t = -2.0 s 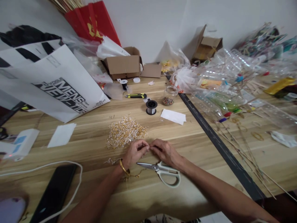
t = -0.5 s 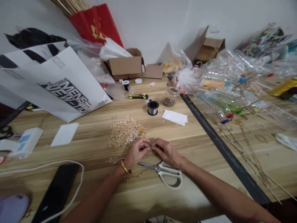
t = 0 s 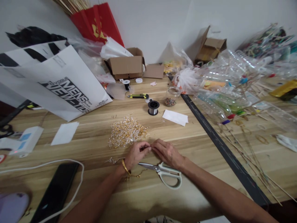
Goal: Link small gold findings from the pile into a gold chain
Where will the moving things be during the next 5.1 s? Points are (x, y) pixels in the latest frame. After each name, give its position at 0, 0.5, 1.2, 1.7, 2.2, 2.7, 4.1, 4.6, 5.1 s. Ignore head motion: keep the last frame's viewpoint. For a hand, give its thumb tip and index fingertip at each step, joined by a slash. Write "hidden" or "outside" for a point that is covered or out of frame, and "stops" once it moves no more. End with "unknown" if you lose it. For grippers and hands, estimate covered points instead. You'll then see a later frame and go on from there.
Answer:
right hand: (154, 150)/(151, 150) (155, 147)/(152, 148) (155, 148)/(154, 151) (156, 150)/(156, 154) (156, 150)/(156, 153) (155, 150)/(156, 153) (154, 149)/(154, 152) (156, 144)/(154, 143) (151, 149)/(153, 147)

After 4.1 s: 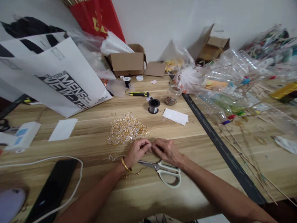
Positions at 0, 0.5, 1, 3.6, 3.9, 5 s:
thin gold link chain: (114, 159) (113, 159) (114, 159) (131, 154) (148, 146) (138, 150)
left hand: (152, 144)/(151, 150) (152, 143)/(151, 149) (152, 143)/(151, 147) (182, 204)/(182, 211) (146, 148)/(147, 149) (135, 143)/(136, 146)
right hand: (154, 148)/(154, 150) (156, 143)/(154, 141) (151, 147)/(153, 145) (155, 142)/(156, 144) (156, 139)/(157, 142) (153, 142)/(154, 143)

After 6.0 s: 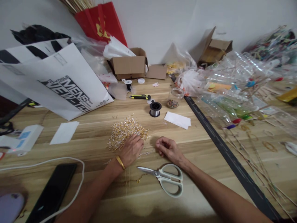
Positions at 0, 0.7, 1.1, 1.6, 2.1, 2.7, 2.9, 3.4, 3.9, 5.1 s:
left hand: (144, 145)/(142, 148) (145, 145)/(143, 149) (144, 145)/(145, 147) (149, 147)/(148, 146) (149, 147)/(148, 145) (149, 147)/(147, 146) (150, 148)/(148, 147) (151, 146)/(148, 145) (151, 147)/(150, 145) (152, 148)/(150, 147)
right hand: (156, 145)/(158, 147) (156, 145)/(157, 147) (156, 146)/(157, 147) (155, 147)/(156, 150) (155, 148)/(156, 150) (155, 148)/(156, 151) (156, 149)/(157, 152) (156, 152)/(156, 154) stops

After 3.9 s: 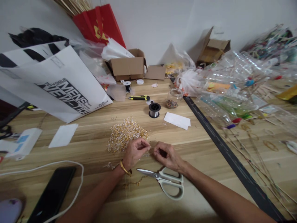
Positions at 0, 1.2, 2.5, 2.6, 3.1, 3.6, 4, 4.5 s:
right hand: (155, 154)/(156, 156) (156, 154)/(156, 155) (154, 151)/(154, 152) (155, 151)/(154, 152) (154, 152)/(154, 153) (156, 147)/(155, 149) (153, 152)/(154, 151) (155, 150)/(155, 152)

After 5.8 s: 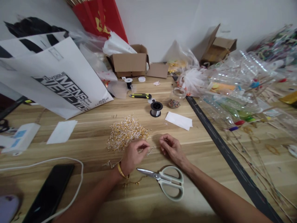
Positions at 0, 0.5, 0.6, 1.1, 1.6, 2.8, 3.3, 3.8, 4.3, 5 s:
thin gold link chain: (148, 154) (152, 150) (152, 150) (152, 150) (153, 150) (136, 159) stops
left hand: (150, 147)/(150, 149) (152, 154)/(150, 157) (152, 154)/(150, 158) (152, 156)/(151, 159) (153, 155)/(151, 159) (136, 138)/(137, 140) (136, 142)/(136, 145) (134, 141)/(134, 144) (134, 142)/(134, 144) (135, 138)/(133, 140)
right hand: (160, 141)/(160, 142) (160, 141)/(161, 143) (160, 142)/(161, 143) (160, 142)/(161, 143) (158, 144)/(159, 145) (154, 146)/(156, 148) stops

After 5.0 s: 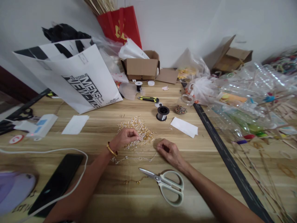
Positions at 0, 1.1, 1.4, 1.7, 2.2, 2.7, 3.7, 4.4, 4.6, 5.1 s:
left hand: (140, 139)/(138, 140) (146, 151)/(149, 151) (146, 151)/(149, 152) (146, 153)/(149, 153) (141, 152)/(143, 154) (145, 142)/(145, 144) (147, 136)/(149, 137) (148, 139)/(146, 141) stops

